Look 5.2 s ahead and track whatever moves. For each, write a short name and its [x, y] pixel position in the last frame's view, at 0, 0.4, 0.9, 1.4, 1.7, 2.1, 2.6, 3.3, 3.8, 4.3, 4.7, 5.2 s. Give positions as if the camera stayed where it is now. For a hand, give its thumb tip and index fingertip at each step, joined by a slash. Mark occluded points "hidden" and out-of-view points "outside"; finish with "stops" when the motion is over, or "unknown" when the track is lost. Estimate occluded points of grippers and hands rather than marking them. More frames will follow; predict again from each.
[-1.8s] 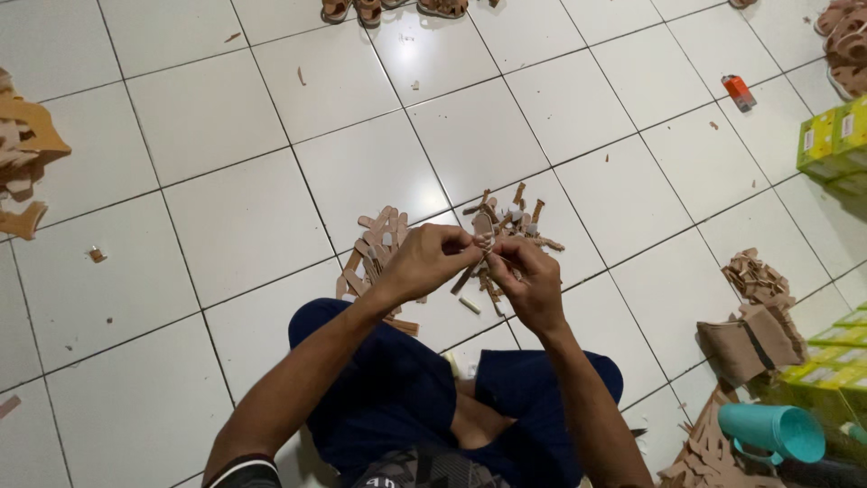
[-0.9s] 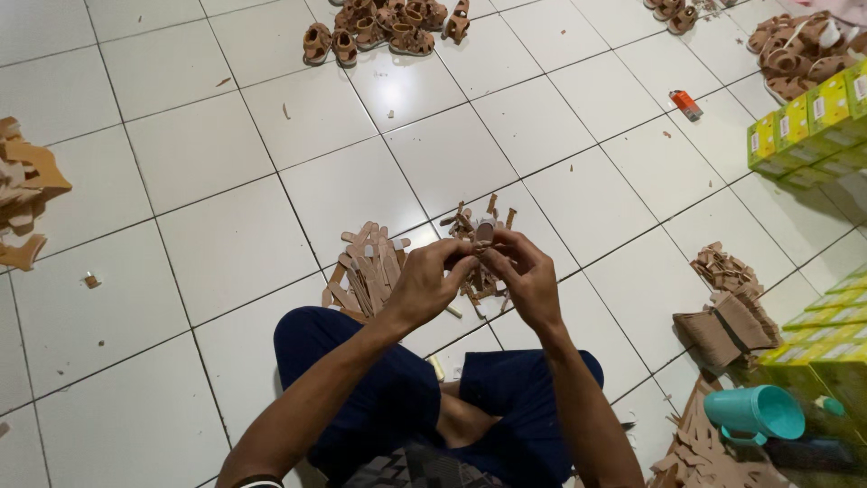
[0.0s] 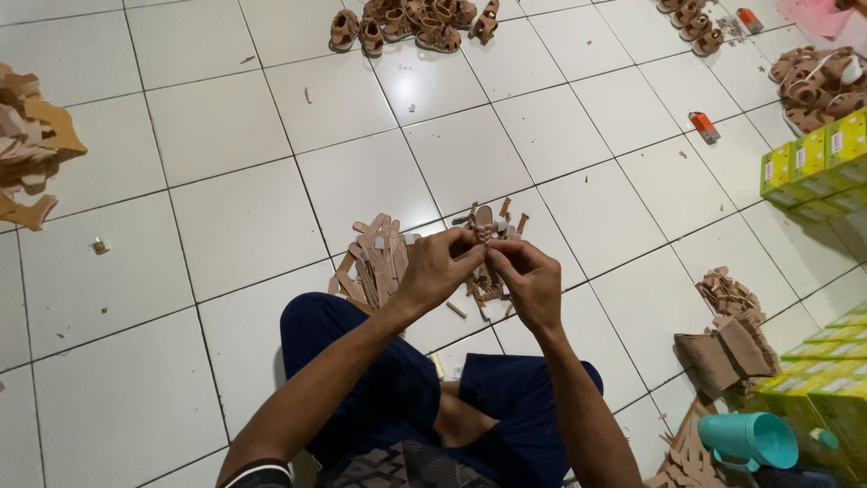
tan braided sandal strap: [484, 235] [489, 237] [478, 238] [474, 239] [476, 243] [477, 249] [470, 257] [466, 256] [474, 264] [461, 262] [455, 266] [460, 269]
left hand: [483, 250]/[479, 248] [479, 250]/[478, 243] [477, 254]/[480, 248] [471, 253]/[474, 249] [469, 256]/[467, 255] [472, 261]/[472, 252] [469, 272]/[469, 270] [463, 269]/[465, 260] [463, 282]/[465, 275] [455, 278]/[456, 275] [455, 284]/[449, 282] [459, 283]/[450, 273]
right hand: [493, 253]/[489, 244] [488, 248]/[479, 250] [486, 250]/[481, 247] [495, 247]/[480, 238] [483, 259]/[483, 252] [480, 262]/[475, 261] [479, 267]/[477, 261] [474, 277]/[471, 267] [477, 279]/[479, 259] [464, 283]/[462, 275] [464, 287]/[461, 278] [461, 278]/[456, 286]

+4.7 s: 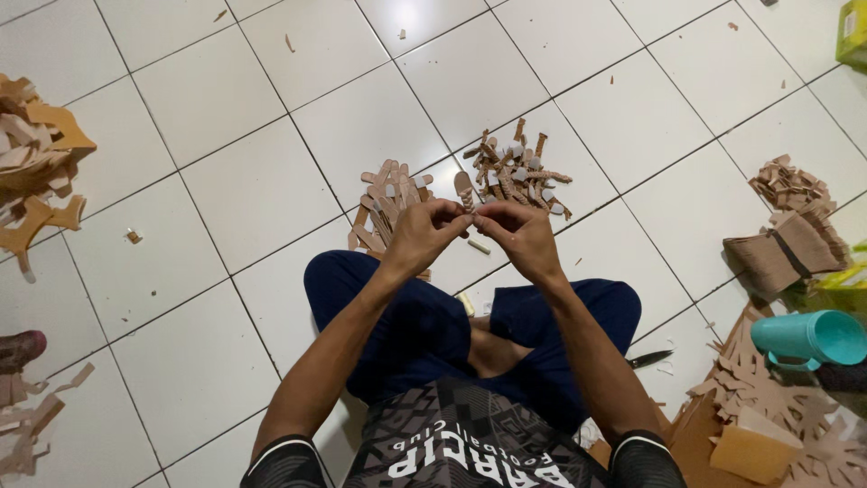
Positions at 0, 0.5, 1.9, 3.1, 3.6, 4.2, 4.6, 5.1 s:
tan braided sandal strap: [467, 201] [473, 203] [486, 179] [487, 169] [488, 177] [490, 172] [485, 177] [481, 171]
left hand: [470, 219]/[465, 217] [473, 218]/[463, 208] [479, 196]/[480, 191] [482, 197]/[482, 184] [482, 201]/[483, 198] [483, 195]/[481, 188] [491, 202]/[492, 194] [477, 198]/[483, 194]
right hand: [479, 221]/[475, 211] [475, 212]/[471, 221] [491, 202]/[486, 200] [492, 201]/[488, 193] [496, 201]/[491, 195] [497, 189]/[489, 193] [501, 193]/[499, 186] [495, 195]/[484, 188]

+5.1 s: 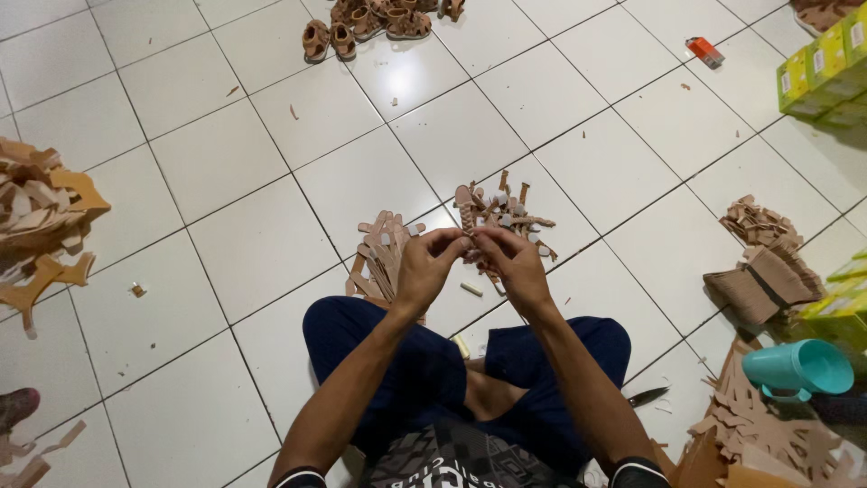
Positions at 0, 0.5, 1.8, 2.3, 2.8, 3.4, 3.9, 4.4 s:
left hand: [465, 243]/[470, 239] [468, 233]/[470, 228] [475, 239]/[475, 221] [470, 236]/[472, 229] [473, 230]/[477, 225] [466, 236]/[469, 233] [466, 232]/[476, 243] [465, 241]/[462, 224]

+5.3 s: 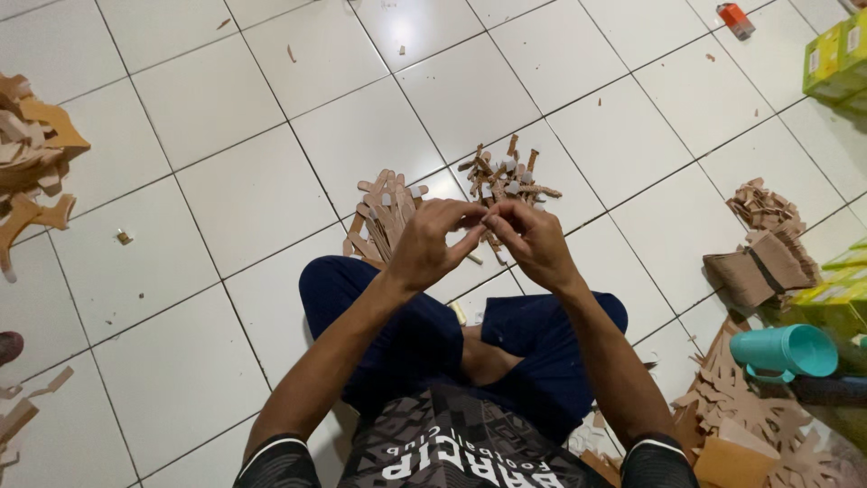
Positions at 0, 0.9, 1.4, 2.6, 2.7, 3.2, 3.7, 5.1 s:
tan braided sandal strap: [486, 221] [473, 225] [472, 238] [468, 234] [465, 236] [411, 271] [432, 262] [397, 287]
small whitish thread spool: [474, 258] [474, 258] [474, 258] [474, 258] [474, 258] [474, 258] hidden [456, 245]
left hand: [485, 230]/[484, 212] [472, 232]/[466, 235] [468, 238]/[468, 240] [469, 235]/[474, 237] [468, 234]/[475, 235] [410, 251]/[414, 249] [432, 246]/[438, 244] [415, 280]/[413, 281]
right hand: [490, 221]/[489, 219] [478, 228]/[474, 219] [477, 231]/[470, 224] [473, 231]/[470, 230] [470, 229]/[463, 230] [461, 215]/[458, 211] [441, 246]/[442, 235] [437, 239]/[441, 240]

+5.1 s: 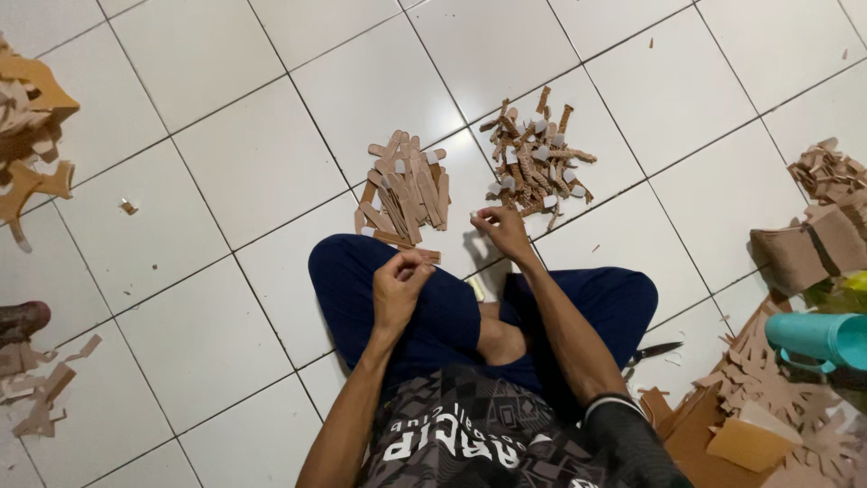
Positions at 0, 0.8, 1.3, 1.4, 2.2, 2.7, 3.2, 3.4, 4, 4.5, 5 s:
tan braided sandal strap: [413, 267] [488, 197] [478, 180] [474, 179] [493, 196] [518, 228] [514, 207] [514, 206] [473, 182] [507, 223] [488, 201]
small whitish thread spool: [477, 218] [511, 214] [525, 209] [526, 210] [558, 213] [527, 207] [550, 205] [550, 207] [505, 211] [523, 208] [533, 210]
left hand: [432, 259]/[430, 259] [486, 194]/[485, 188] [474, 174]/[481, 176] [470, 171]/[480, 173] [481, 196]/[487, 201] [508, 235]/[515, 227] [495, 199]/[503, 194] [502, 205]/[505, 200] [478, 181]/[473, 176] [508, 235]/[494, 213] [488, 208]/[490, 192]
right hand: [456, 212]/[460, 211] [495, 223]/[499, 212] [496, 202]/[492, 198] [496, 203]/[494, 199] [527, 204]/[525, 196] [516, 215]/[510, 205] [516, 195]/[511, 186] [515, 196]/[509, 186] [497, 225]/[501, 215] [507, 213]/[507, 207] [499, 200]/[494, 196]

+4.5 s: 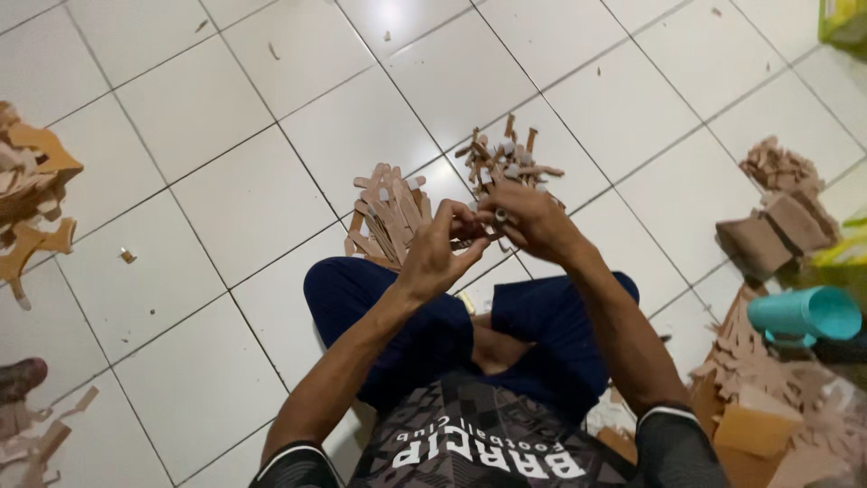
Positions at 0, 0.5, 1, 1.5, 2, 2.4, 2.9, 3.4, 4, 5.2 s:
tan braided sandal strap: [484, 228] [465, 212] [506, 198] [486, 203] [494, 216] [461, 205] [466, 203] [478, 226] stops
small whitish thread spool: [499, 217] [509, 218] [527, 198] [494, 218] [511, 191] [488, 234] [484, 226] [481, 209] stops
left hand: [486, 239]/[471, 220] [466, 217]/[467, 204] [491, 301]/[511, 248] [480, 208]/[463, 165] [473, 211]/[452, 166] [460, 209]/[449, 178] [465, 208]/[450, 167] [473, 236]/[471, 192] [470, 245]/[472, 212] [473, 239]/[474, 193]
right hand: [484, 220]/[483, 215] [476, 209]/[471, 208] [508, 187]/[512, 221] [489, 228]/[485, 212] [515, 192]/[499, 194] [482, 243]/[480, 235] [479, 233]/[478, 221] [486, 219]/[485, 198] [495, 217]/[490, 201] [485, 224]/[485, 212]

